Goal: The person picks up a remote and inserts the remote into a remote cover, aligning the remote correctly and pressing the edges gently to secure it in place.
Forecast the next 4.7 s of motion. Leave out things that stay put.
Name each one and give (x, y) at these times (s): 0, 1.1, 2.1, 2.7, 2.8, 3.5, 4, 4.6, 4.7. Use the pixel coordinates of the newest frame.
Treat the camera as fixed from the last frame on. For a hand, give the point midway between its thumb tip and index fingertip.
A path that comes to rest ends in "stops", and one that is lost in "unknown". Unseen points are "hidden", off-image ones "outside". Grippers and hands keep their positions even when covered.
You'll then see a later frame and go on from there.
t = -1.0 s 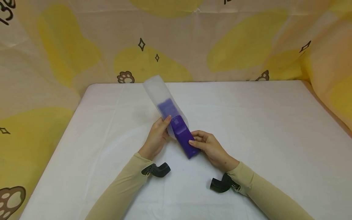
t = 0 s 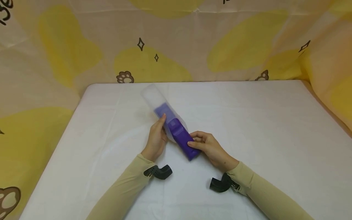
purple remote control: (177, 131) (170, 127) (172, 127) (174, 127) (173, 126) (173, 125) (170, 123) stops
translucent remote cover: (164, 114) (157, 110) (161, 108) (164, 110) (164, 111) (166, 111) (161, 108) stops
left hand: (166, 115) (158, 109) (165, 110) (168, 113) (168, 113) (170, 113) (165, 110) stops

